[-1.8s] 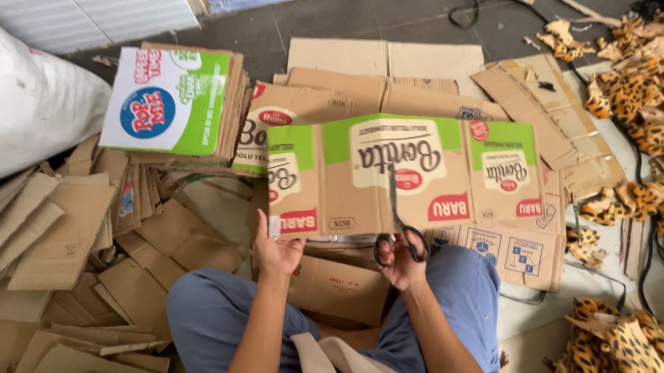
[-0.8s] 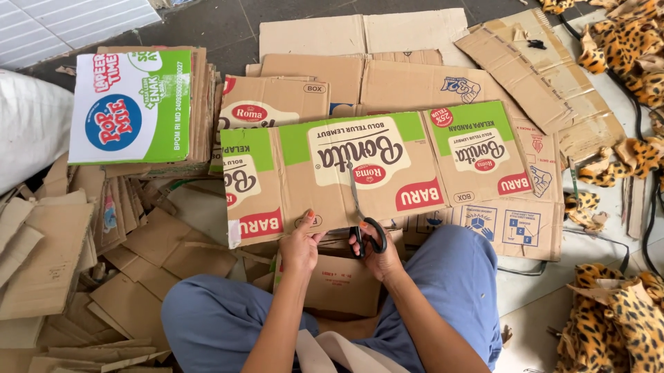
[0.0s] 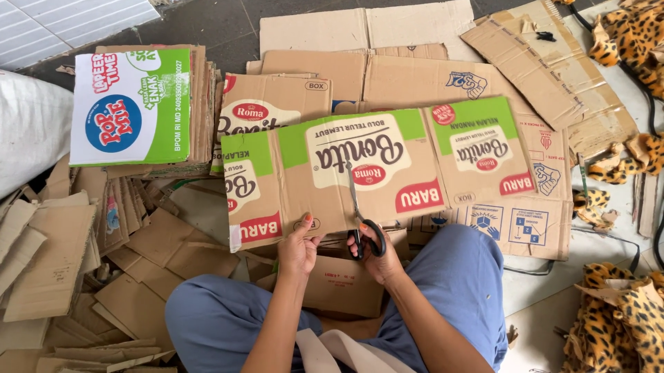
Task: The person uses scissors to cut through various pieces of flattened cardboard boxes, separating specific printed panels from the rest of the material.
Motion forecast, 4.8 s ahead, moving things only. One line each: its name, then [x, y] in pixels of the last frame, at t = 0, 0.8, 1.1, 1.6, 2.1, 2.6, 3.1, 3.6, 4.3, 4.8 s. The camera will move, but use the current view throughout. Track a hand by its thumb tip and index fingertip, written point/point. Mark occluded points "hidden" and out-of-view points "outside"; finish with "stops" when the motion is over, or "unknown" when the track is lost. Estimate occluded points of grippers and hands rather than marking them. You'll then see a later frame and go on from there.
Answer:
long Bonita cardboard strip with 25% badge: [376, 171] [372, 175] [379, 180] [373, 179] [383, 161] [335, 135] [337, 148] [361, 171] [372, 177] [372, 177]
left hand: [310, 219]/[303, 215] [308, 224]/[300, 220] [313, 229]/[306, 225] [309, 229]/[303, 225] [310, 198]/[301, 196] [262, 175]/[253, 173] [269, 182]/[268, 182] [286, 209]/[280, 208] [314, 227]/[310, 223] [313, 234]/[307, 230]
right hand: [359, 222]/[359, 234] [353, 226]/[354, 239] [362, 219]/[357, 234] [352, 222]/[355, 235] [376, 219]/[357, 232] [403, 239]/[364, 237] [386, 213]/[361, 226] [382, 217]/[359, 228] [367, 220]/[358, 223] [361, 222]/[356, 224]

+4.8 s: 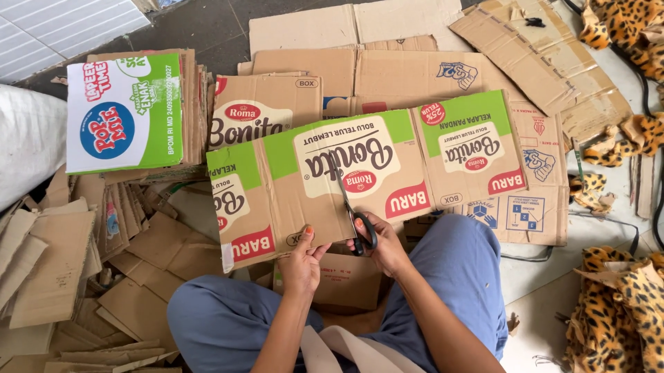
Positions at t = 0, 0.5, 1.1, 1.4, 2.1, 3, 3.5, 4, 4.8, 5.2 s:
black-handled scissors: [352, 214] [347, 216] [352, 218] [354, 219] [353, 217] [353, 213] [354, 207] [350, 206] [348, 199] [346, 200]

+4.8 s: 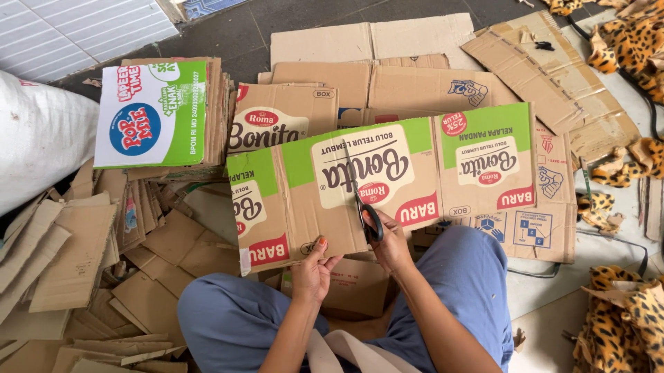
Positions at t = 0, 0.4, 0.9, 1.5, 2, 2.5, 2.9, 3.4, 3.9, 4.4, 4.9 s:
black-handled scissors: [361, 204] [359, 205] [357, 206] [358, 203] [361, 204] [358, 205] [360, 204] [363, 200] [368, 196] stops
long Bonita cardboard strip with 25% badge: [382, 183] [384, 181] [382, 180] [388, 182] [397, 180] [390, 181] [391, 180] [394, 187] [400, 191] [404, 193] [406, 195]
left hand: [324, 245]/[317, 240] [321, 246]/[316, 241] [320, 246]/[317, 241] [323, 249]/[323, 246] [324, 252]/[325, 249] [323, 252]/[324, 248] [324, 251]/[325, 247] [325, 255]/[327, 252] [324, 259]/[328, 255] [329, 260]/[331, 258] [327, 268]/[327, 268]
right hand: [366, 213]/[363, 214] [363, 217]/[361, 214] [359, 218]/[358, 215] [361, 222]/[359, 209] [364, 217]/[359, 211] [360, 224]/[360, 211] [363, 218]/[360, 208] [367, 217]/[366, 206] [373, 209]/[369, 199] stops

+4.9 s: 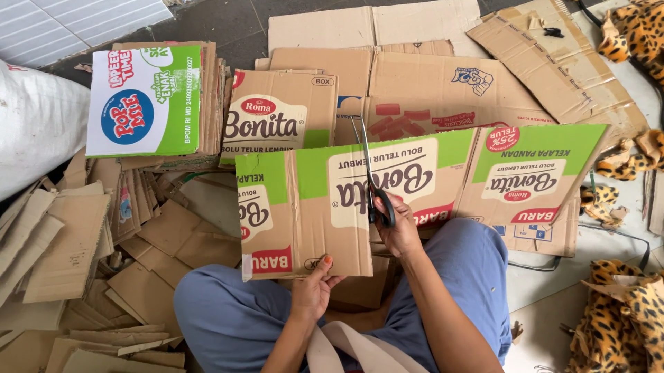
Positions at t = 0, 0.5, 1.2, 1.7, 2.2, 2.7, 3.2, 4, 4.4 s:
black-handled scissors: [372, 186] [378, 188] [378, 192] [387, 189] [386, 176] stops
long Bonita cardboard strip with 25% badge: [410, 192] [459, 181] stops
small Bonita cardboard piece with white tape: hidden [302, 202] [319, 198] [317, 199] [338, 183] [361, 176] [394, 178] [388, 178] hidden
square Roma Bonita cardboard panel: [279, 116] [279, 116] [279, 116] [279, 116] [279, 116] [279, 116] [278, 131] [280, 117] [371, 173]
left hand: [327, 261]/[327, 261] [329, 251]/[332, 248] [271, 242]/[265, 239] [261, 243]/[258, 239] [286, 233]/[282, 227] [293, 196]/[286, 195] [235, 169]/[217, 175] [246, 175]/[237, 174] [319, 206]/[308, 201]
right hand: [376, 202]/[373, 189] [372, 206]/[375, 185] [381, 199]/[397, 193] [391, 211]/[408, 195] [408, 185]/[411, 173] [393, 195]/[416, 177] [429, 192]/[453, 170] [429, 191]/[442, 171] [430, 186]/[428, 170]

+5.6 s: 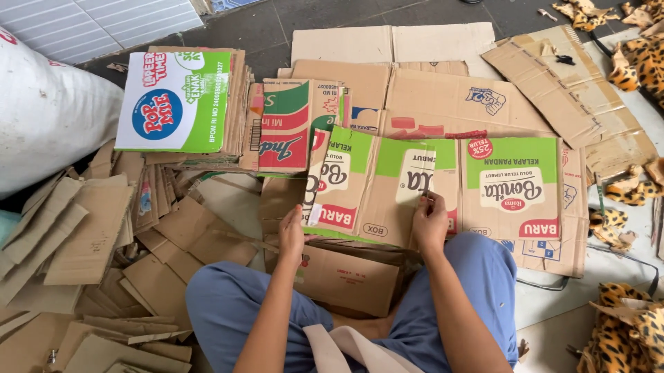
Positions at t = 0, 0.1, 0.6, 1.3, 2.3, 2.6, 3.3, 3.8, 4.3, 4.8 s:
black-handled scissors: [409, 180] [409, 180] [409, 180] [409, 180] [409, 180] [409, 180] hidden hidden [409, 201] [404, 190]
small Bonita cardboard piece with white tape: [371, 189] [367, 189] [357, 197] [357, 194] [351, 188] [351, 188] [358, 186] [366, 175] [299, 120] [283, 106]
left hand: [297, 207]/[302, 206] [315, 208]/[306, 206] [314, 220]/[309, 213] [314, 229]/[314, 224] [315, 229]/[305, 212] [314, 233]/[308, 213] [316, 227]/[306, 211] [342, 213]/[336, 213] [288, 164]/[281, 168] [276, 144]/[267, 148]
right hand: [422, 199]/[427, 195] [418, 200]/[422, 197] [415, 199]/[421, 192] [406, 197]/[420, 185] [409, 199]/[417, 184] [410, 202]/[417, 183] [418, 203]/[425, 185] [413, 202]/[420, 188] [398, 221]/[411, 216] [400, 220]/[415, 201]

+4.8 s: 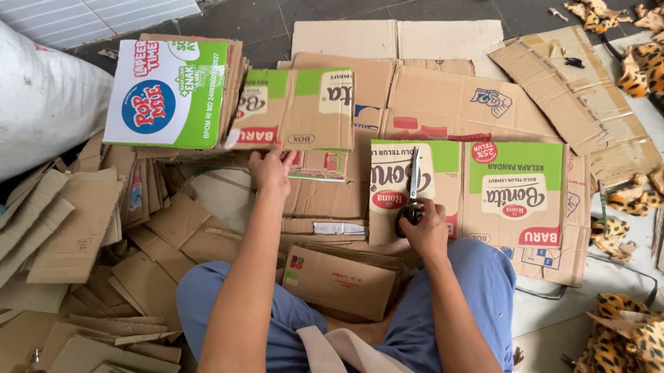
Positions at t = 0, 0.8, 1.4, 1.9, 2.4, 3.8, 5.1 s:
black-handled scissors: [413, 197] [410, 201] [417, 194] [416, 203] [445, 206] [458, 215] [435, 211]
long Bonita cardboard strip with 25% badge: [467, 194] [460, 200] [368, 169] [370, 169] [384, 173] [424, 197] [456, 197]
small Bonita cardboard piece with white tape: [293, 110] [289, 124] [289, 124] [289, 124] [289, 124] [338, 108] [380, 186]
left hand: [278, 140]/[268, 144] [369, 216]/[361, 210] [280, 185]/[275, 179] [287, 217]/[285, 219] [313, 215]/[303, 203] [284, 180]/[269, 170] [310, 219]/[304, 200]
right hand: [403, 222]/[418, 203] [399, 223]/[416, 209] [416, 217]/[426, 196] [410, 226]/[421, 207] [438, 212]/[467, 196] [449, 208]/[466, 207] [425, 221]/[440, 217]

